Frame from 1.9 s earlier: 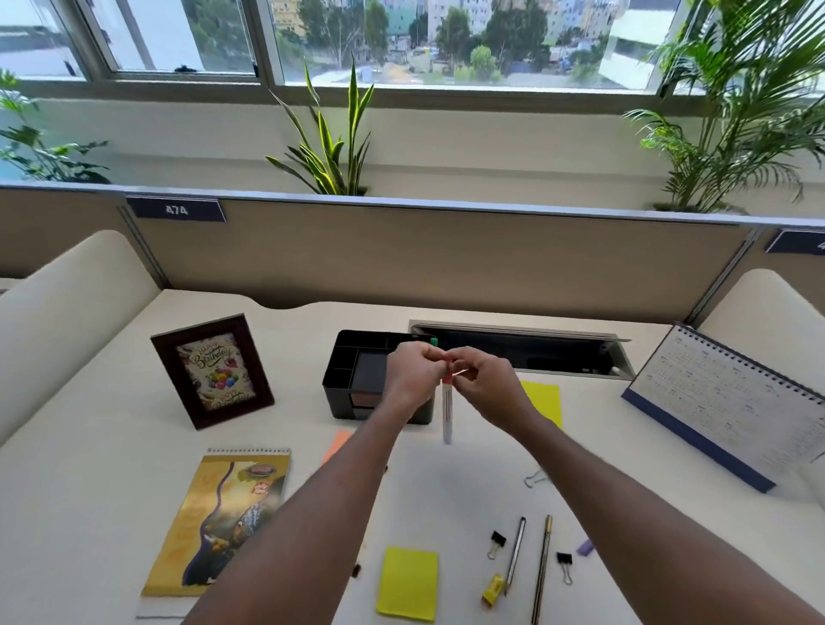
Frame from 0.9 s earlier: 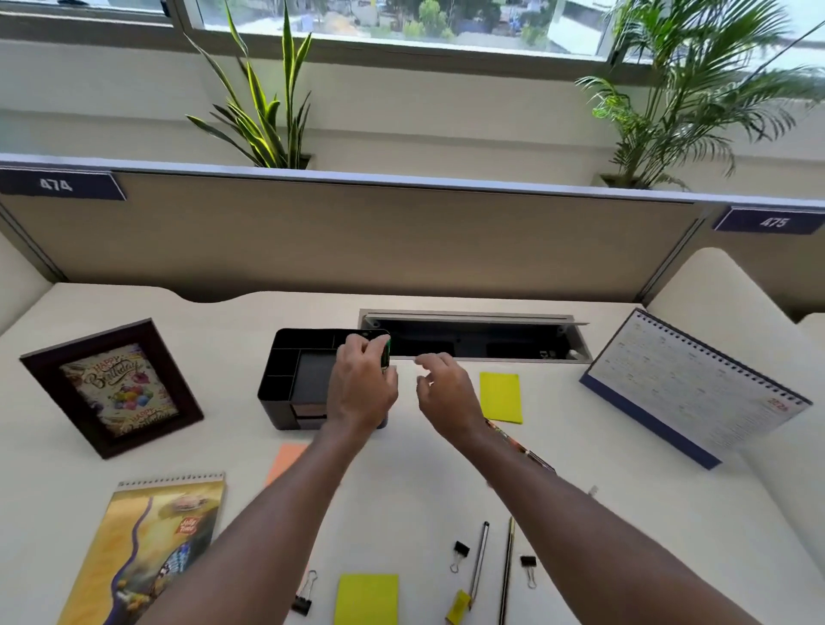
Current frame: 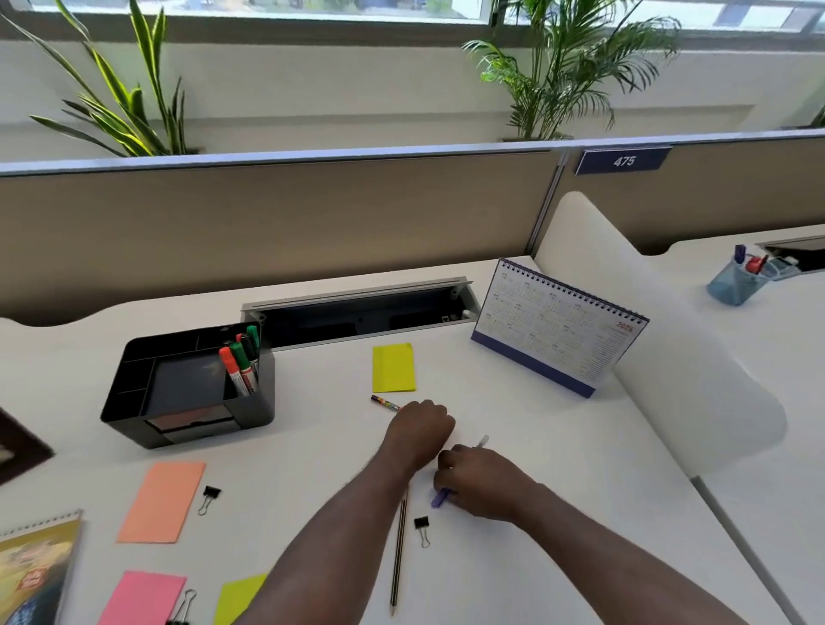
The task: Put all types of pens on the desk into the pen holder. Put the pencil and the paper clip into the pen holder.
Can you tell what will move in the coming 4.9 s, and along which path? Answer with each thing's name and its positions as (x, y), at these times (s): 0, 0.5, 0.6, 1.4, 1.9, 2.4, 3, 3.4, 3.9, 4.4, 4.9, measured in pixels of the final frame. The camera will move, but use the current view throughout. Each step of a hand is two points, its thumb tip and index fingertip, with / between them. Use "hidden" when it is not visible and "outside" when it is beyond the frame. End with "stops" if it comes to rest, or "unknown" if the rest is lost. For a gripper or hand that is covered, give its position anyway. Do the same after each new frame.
purple-capped pen with printed barrel: (391, 406) (414, 370) (391, 369) (120, 353) (120, 349) (122, 346) (122, 358) stops
purple-capped pen with pale barrel: (459, 473) (340, 439) (320, 434) (104, 372) (100, 348) (116, 342) (131, 358) stops
short silver pencil: (370, 538) (370, 538) (370, 538) (370, 538) (370, 538) (370, 538) (370, 538) (370, 538) (370, 538) (322, 481) (266, 415)
long black and gold pencil: (398, 550) (398, 550) (398, 550) (398, 550) (398, 550) (398, 550) (398, 550) (398, 550) (398, 550) (397, 554) (379, 556)
left hand: (430, 425)/(436, 427) (404, 376)/(412, 365) (381, 365)/(389, 352) (91, 324)/(92, 325) (99, 322)/(97, 320) (109, 343)/(104, 339) (117, 393)/(113, 382) (211, 457)/(216, 459) (374, 506)/(356, 496) (380, 492)/(359, 499) (263, 392)/(267, 401)
right hand: (448, 491)/(450, 486) (429, 437)/(420, 432) (411, 415)/(395, 400) (167, 339)/(159, 315) (134, 321)/(132, 301) (116, 319)/(114, 305) (197, 363)/(193, 358) (306, 395)/(300, 392) (389, 469)/(377, 471) (409, 523)/(395, 519) (393, 538)/(389, 535)

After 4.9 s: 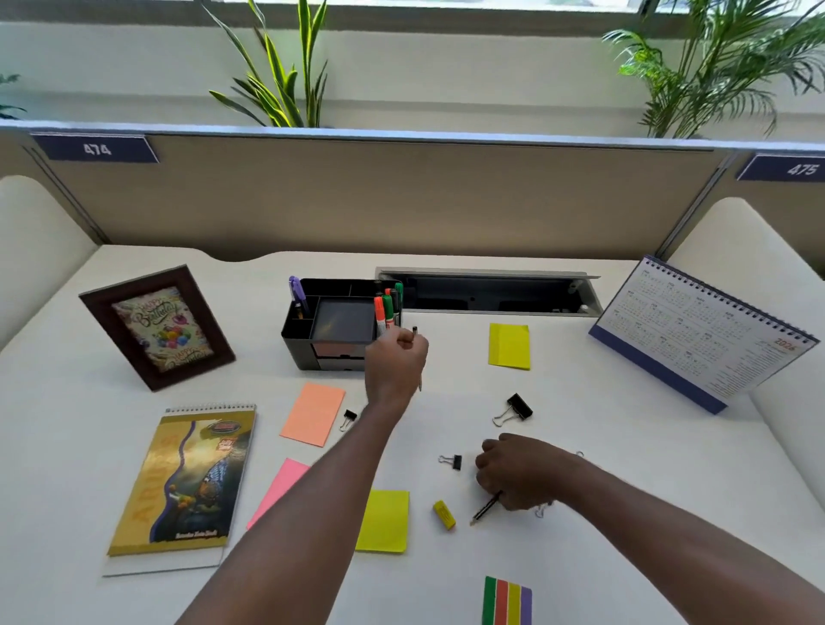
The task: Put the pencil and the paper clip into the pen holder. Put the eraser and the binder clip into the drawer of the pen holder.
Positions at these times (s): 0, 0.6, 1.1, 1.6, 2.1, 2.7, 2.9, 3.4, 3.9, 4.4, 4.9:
short silver pencil: (418, 357) (281, 302) (286, 301) hidden hidden (298, 312) stops
long black and gold pencil: (490, 504) (398, 337) (338, 298) (305, 283) (312, 307) stops
eraser in yellow and blue sleeve: (443, 515) (443, 515) (443, 515) (443, 515) (443, 515) (443, 515) (443, 515) (443, 515) (443, 515) (398, 420) (357, 334)
left hand: (417, 338)/(418, 346) (273, 285)/(270, 274) (286, 307)/(288, 297) (285, 313)/(292, 310) (292, 322)/(298, 316) (313, 346)/(323, 345) (312, 349)/(322, 347) (328, 358)/(338, 343) (441, 445)/(432, 426) (460, 521)/(448, 490) (366, 341)/(353, 314)
right hand: (508, 490)/(502, 487) (397, 329)/(390, 283) (340, 287)/(345, 241) (305, 292)/(301, 263) (324, 304)/(323, 286) (349, 360)/(337, 365) (344, 364)/(335, 366) (369, 381)/(362, 378) (480, 408)/(475, 415) (479, 434)/(471, 438) (363, 346)/(353, 334)

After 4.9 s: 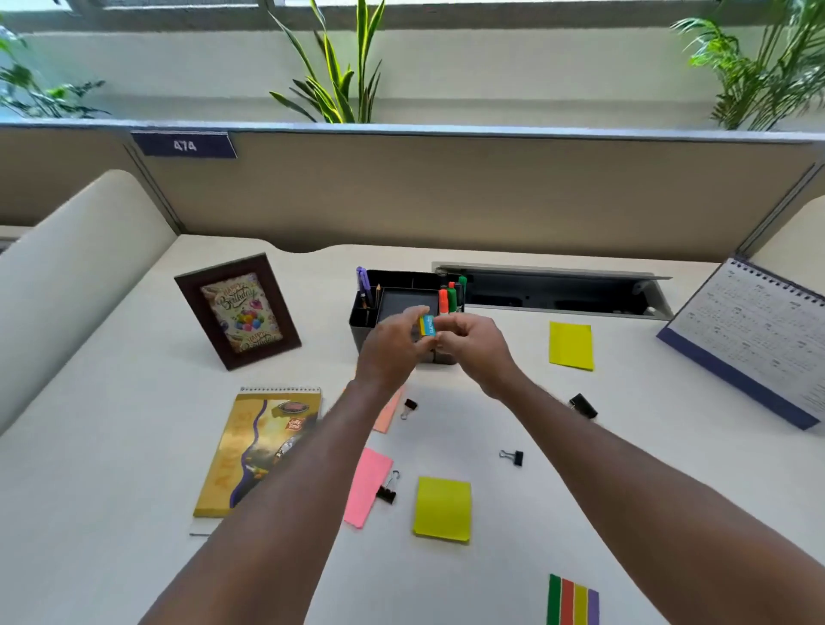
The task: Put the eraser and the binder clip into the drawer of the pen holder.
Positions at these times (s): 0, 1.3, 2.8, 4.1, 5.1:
eraser in yellow and blue sleeve: (427, 326) (403, 320) stops
large black binder clip: (583, 406) (583, 406) (583, 406) (483, 371) (410, 348)
translucent organizer drawer: hidden (414, 341) (407, 357) stops
left hand: (436, 333)/(422, 306) (394, 333)/(387, 289) (551, 415)/(544, 396) (478, 375)/(474, 384) (398, 350)/(399, 353)
right hand: (434, 337)/(425, 326) (399, 351)/(394, 341) (580, 398)/(565, 386) (498, 375)/(489, 365) (419, 343)/(413, 343)

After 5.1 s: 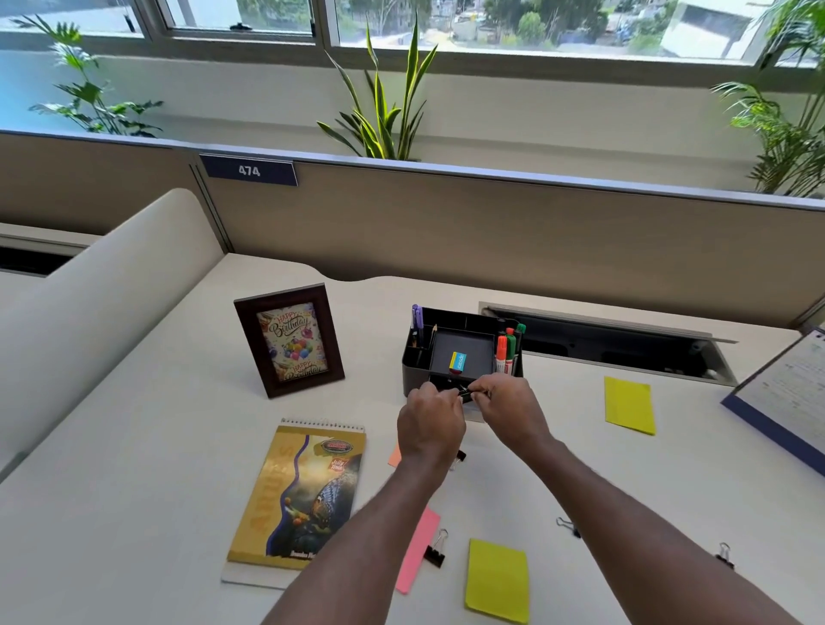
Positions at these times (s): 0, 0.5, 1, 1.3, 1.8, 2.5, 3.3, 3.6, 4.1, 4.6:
small black binder clip: (724, 557) (724, 557) (724, 557) (724, 557) (724, 557) (724, 557) (724, 557) (671, 526) (602, 487) (540, 452)
translucent organizer drawer: (469, 407) (469, 407) (469, 398) (468, 392) (464, 385) stops
translucent organizer drawer: hidden hidden hidden hidden (452, 396) (456, 402) (458, 419) stops
left hand: (455, 395)/(454, 398) (438, 392)/(435, 374) (433, 392)/(436, 369) (436, 399)/(437, 382) (435, 391)/(439, 384) (429, 399)/(438, 385) (518, 448)/(516, 431) (601, 535)/(575, 521) (563, 510)/(566, 506) (459, 409)/(463, 405)
right hand: (477, 390)/(469, 388) (503, 426)/(498, 434) (449, 421)/(450, 415) (450, 408)/(451, 403) (458, 401)/(447, 406) (455, 420)/(454, 419) (574, 461)/(570, 455) (708, 531)/(718, 542) (713, 548)/(702, 546) (550, 456)/(552, 472)

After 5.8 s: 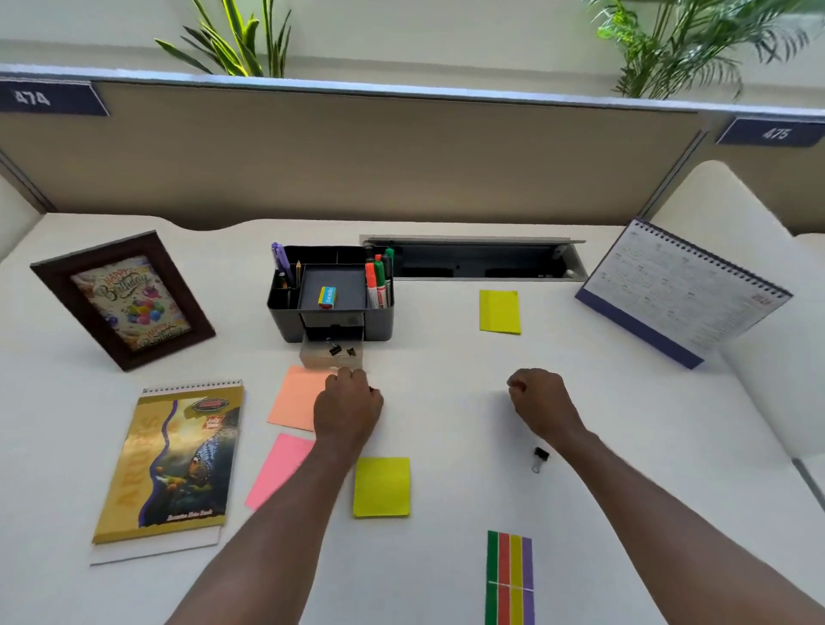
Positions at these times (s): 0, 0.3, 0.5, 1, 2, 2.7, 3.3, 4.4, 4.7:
small black binder clip: (540, 457) (540, 457) (538, 457) (479, 403) (347, 351) hidden hidden hidden hidden
small black binder clip: hidden (451, 401) (471, 400) (403, 364) hidden hidden hidden hidden hidden
medium black binder clip: (322, 479) (322, 479) (322, 479) (322, 479) (322, 479) (339, 455) (352, 434) (344, 348) hidden
pink sticky note pad: (278, 470) (278, 470) (278, 470) (278, 470) (278, 470) (288, 479) (308, 468) stops
left hand: (370, 394)/(360, 393) (449, 401)/(441, 396) (464, 399)/(458, 396) (402, 369)/(395, 366) (345, 450)/(314, 433) (343, 434)/(331, 432) (337, 421)/(335, 419) (304, 334)/(304, 296) (303, 334)/(304, 299)
right hand: (522, 389)/(511, 391) (541, 434)/(523, 423) (560, 456)/(529, 448) (485, 408)/(478, 400) (348, 355)/(348, 351) (369, 405)/(367, 394) (362, 431)/(363, 431) (361, 364)/(359, 376) (349, 353)/(347, 359)

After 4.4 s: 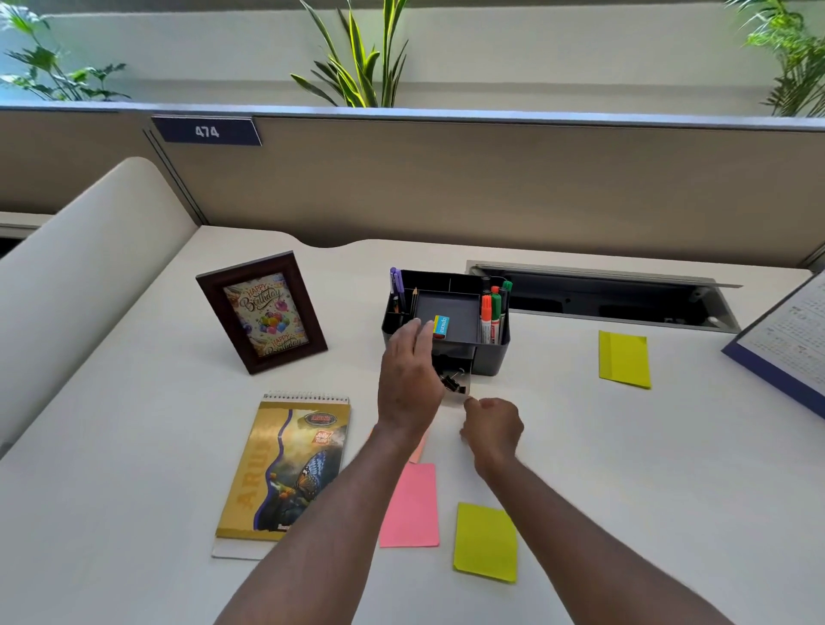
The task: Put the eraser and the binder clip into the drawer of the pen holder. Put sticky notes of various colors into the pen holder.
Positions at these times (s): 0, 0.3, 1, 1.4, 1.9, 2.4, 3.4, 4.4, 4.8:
translucent organizer drawer: (451, 385) (451, 381) (446, 363) stops
bright yellow sticky note pad: (624, 358) (624, 358) (624, 358) (624, 358) (624, 358) (628, 355) (523, 262) (480, 281) (473, 290)
left hand: (419, 364)/(423, 326) (417, 363)/(420, 327) (410, 362)/(418, 323) (414, 368)/(422, 327) (554, 379)/(561, 361) (618, 363)/(608, 368) (503, 258)/(498, 253) (453, 268)/(459, 262) (458, 262)/(466, 258)
right hand: (470, 401)/(468, 413) (458, 386)/(455, 393) (457, 369)/(461, 370) (480, 382)/(482, 375) (625, 370)/(616, 375) (637, 366)/(647, 379) (540, 267)/(535, 263) (497, 270)/(497, 275) (515, 263)/(507, 266)

